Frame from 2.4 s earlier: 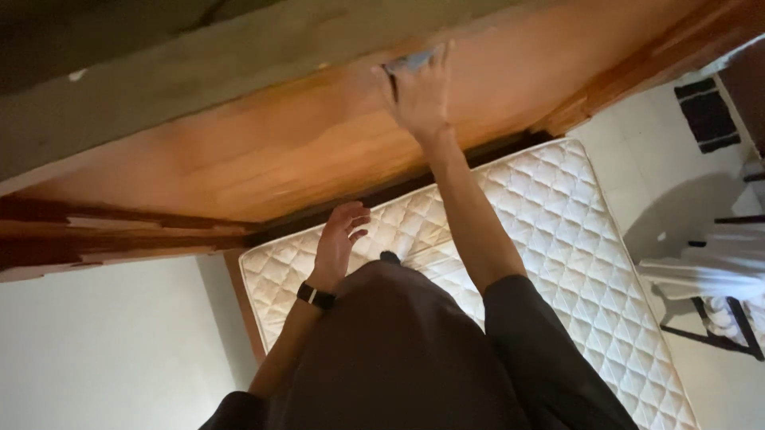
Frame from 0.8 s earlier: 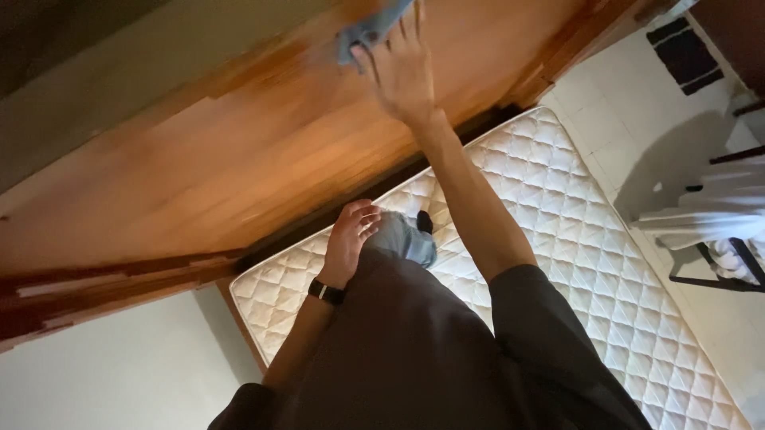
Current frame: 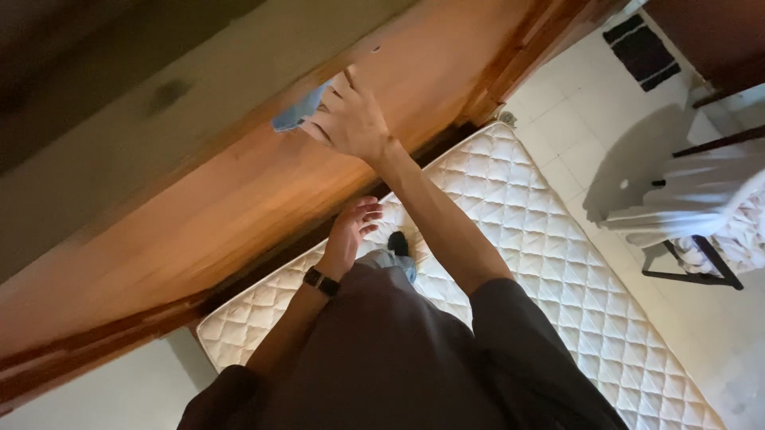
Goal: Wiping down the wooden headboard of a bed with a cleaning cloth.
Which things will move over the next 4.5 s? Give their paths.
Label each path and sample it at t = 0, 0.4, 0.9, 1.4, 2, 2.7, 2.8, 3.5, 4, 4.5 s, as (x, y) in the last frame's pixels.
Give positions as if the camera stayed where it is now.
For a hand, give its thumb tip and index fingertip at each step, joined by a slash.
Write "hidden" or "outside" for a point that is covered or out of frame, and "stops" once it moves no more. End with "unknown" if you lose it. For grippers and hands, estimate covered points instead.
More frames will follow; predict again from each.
blue-grey cleaning cloth: (306, 107) (355, 100) (345, 57) outside outside outside (446, 0) outside outside outside
left hand: (363, 210)/(373, 200) (372, 199)/(382, 187) (390, 199)/(400, 191) (367, 211)/(376, 199) (393, 189)/(405, 179) (425, 174)/(432, 158) (425, 172)/(431, 159) (428, 161)/(436, 149) (419, 165)/(426, 152) (434, 164)/(439, 150)
right hand: (301, 120)/(315, 113) (364, 88)/(374, 98) (316, 99)/(320, 73) outside (425, 3)/(455, 13) (418, 11)/(438, 14) (428, 14)/(451, 14) outside outside outside

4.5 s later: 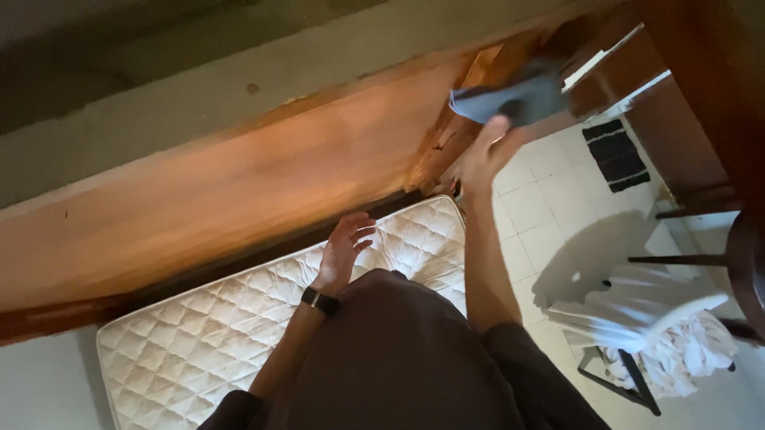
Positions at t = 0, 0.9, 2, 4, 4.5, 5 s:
blue-grey cleaning cloth: (508, 102) (555, 47) (485, 67) (266, 117) (265, 120) (265, 128)
left hand: (354, 226)/(365, 214) (354, 226)/(366, 213) (343, 225)/(355, 214) (263, 200)/(276, 186) (225, 169)/(233, 143) (200, 187)/(209, 160)
right hand: (502, 98)/(540, 95) (520, 53)/(576, 49) (440, 83)/(469, 66) (233, 136)/(227, 123) (233, 96)/(304, 70) (313, 95)/(284, 74)

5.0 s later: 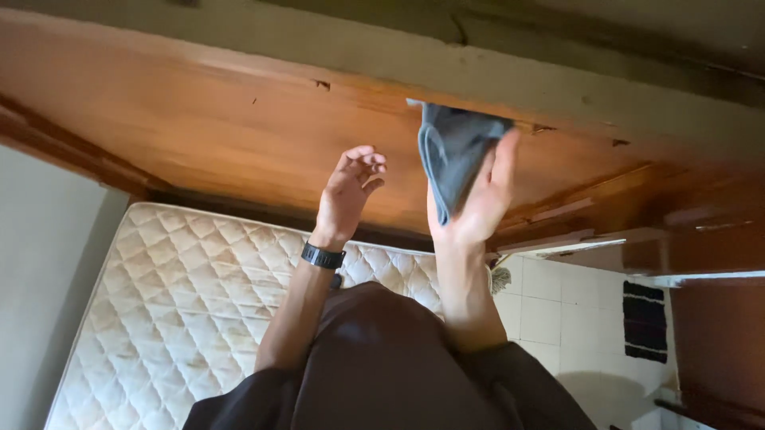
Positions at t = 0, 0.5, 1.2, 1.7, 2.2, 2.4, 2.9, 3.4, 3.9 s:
blue-grey cleaning cloth: (454, 149) (451, 163) (468, 159) (355, 147) (296, 118) (275, 120) (243, 113) (222, 128) (217, 122)
left hand: (354, 166)/(370, 148) (355, 175)/(371, 158) (321, 169)/(336, 152) (298, 164)/(313, 149) (271, 153)/(289, 136) (269, 149)/(288, 134) (257, 158)/(277, 143) (226, 166)/(249, 153) (253, 175)/(269, 163)
right hand: (515, 144)/(497, 117) (517, 150)/(478, 128) (549, 167)/(505, 152) (409, 133)/(389, 117) (321, 105)/(314, 84) (304, 103)/(302, 87) (279, 106)/(278, 85) (261, 112)/(259, 92) (281, 112)/(241, 87)

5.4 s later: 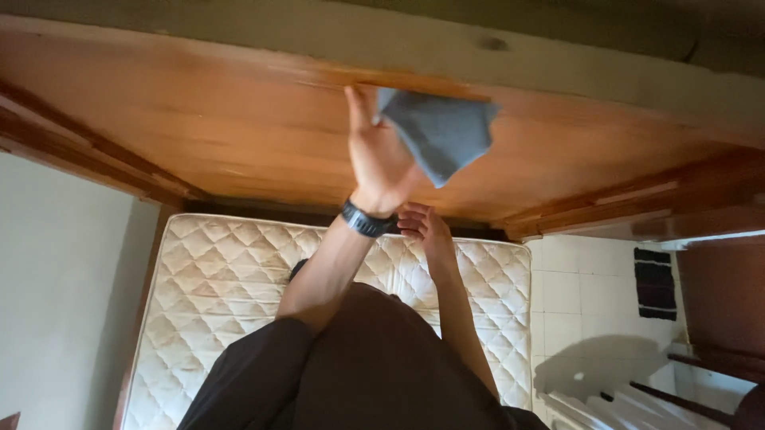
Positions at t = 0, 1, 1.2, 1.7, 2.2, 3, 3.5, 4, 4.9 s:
blue-grey cleaning cloth: (440, 129) (152, 107) (148, 105) (29, 89) outside (203, 91) (259, 97) (176, 52) (133, 41)
left hand: (346, 87)/(398, 104) (34, 92)/(104, 107) (14, 70)/(112, 61) outside (83, 75)/(77, 62) (234, 99)/(247, 88) (306, 101)/(300, 103) (237, 62)/(243, 56) (203, 62)/(183, 43)
right hand: (434, 206)/(408, 205) (373, 201)/(353, 202) (347, 190)/(330, 194) (292, 191)/(283, 190) (279, 179)/(277, 179) (288, 181)/(283, 181) (294, 185)/(291, 188) (308, 195)/(305, 195) (285, 196)/(279, 195)

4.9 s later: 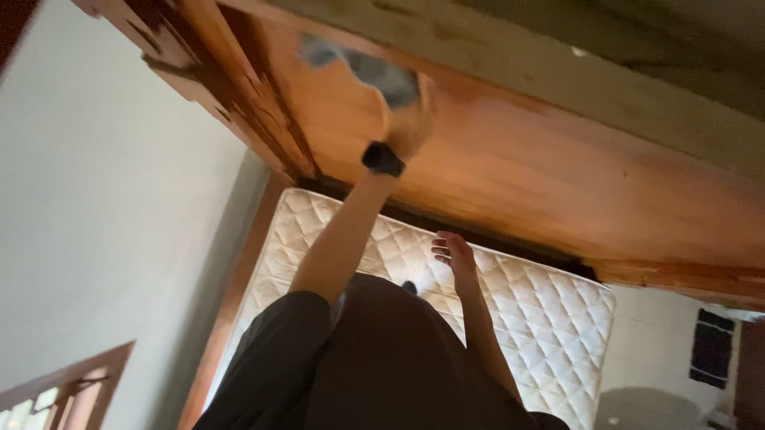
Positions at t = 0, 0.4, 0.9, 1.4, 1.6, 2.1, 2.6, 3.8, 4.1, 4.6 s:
blue-grey cleaning cloth: (373, 72) (378, 88) (467, 116) (353, 74) (293, 51) (260, 45) (263, 64) (296, 102) (293, 29) (333, 43)
left hand: (424, 102)/(421, 84) (428, 119)/(430, 118) (410, 87)/(427, 74) (316, 43)/(335, 36) (245, 25)/(270, 4) (298, 100)/(307, 83) (312, 60)/(327, 85) (325, 106)/(315, 82) (356, 66)/(356, 43) (393, 80)/(389, 69)
right hand: (449, 239)/(439, 235) (411, 218)/(403, 215) (406, 220)/(400, 217) (406, 221)/(398, 218) (404, 225)/(394, 221) (398, 217)/(389, 215) (391, 219)/(382, 217) (394, 236)/(389, 233) (394, 243)/(388, 240) (398, 248)/(391, 244)

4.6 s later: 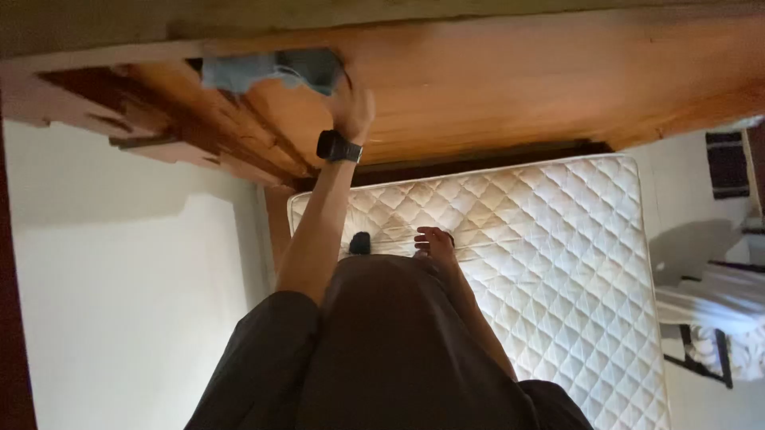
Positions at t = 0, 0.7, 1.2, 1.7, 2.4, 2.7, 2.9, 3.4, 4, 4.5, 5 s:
blue-grey cleaning cloth: (277, 70) (274, 86) (391, 54) (502, 21) (537, 26) (550, 29) (547, 40) (561, 65) (553, 117) (675, 59) (764, 40)
left hand: (353, 77)/(343, 68) (324, 86)/(258, 101) (429, 96)/(417, 64) (504, 69)/(509, 29) (548, 51)/(548, 34) (561, 52)/(566, 33) (557, 57)/(567, 42) (568, 66)/(570, 49) (545, 122)/(528, 101) (565, 154)/(567, 140) (542, 179)/(545, 173)
right hand: (427, 230)/(419, 228) (423, 238)/(417, 235) (450, 248)/(445, 247) (508, 256)/(500, 252) (526, 228)/(514, 228) (524, 220)/(514, 219) (524, 223)/(517, 224) (521, 221)/(514, 219) (565, 135)/(557, 120) (642, 54)/(653, 51) (709, 49)/(728, 44)

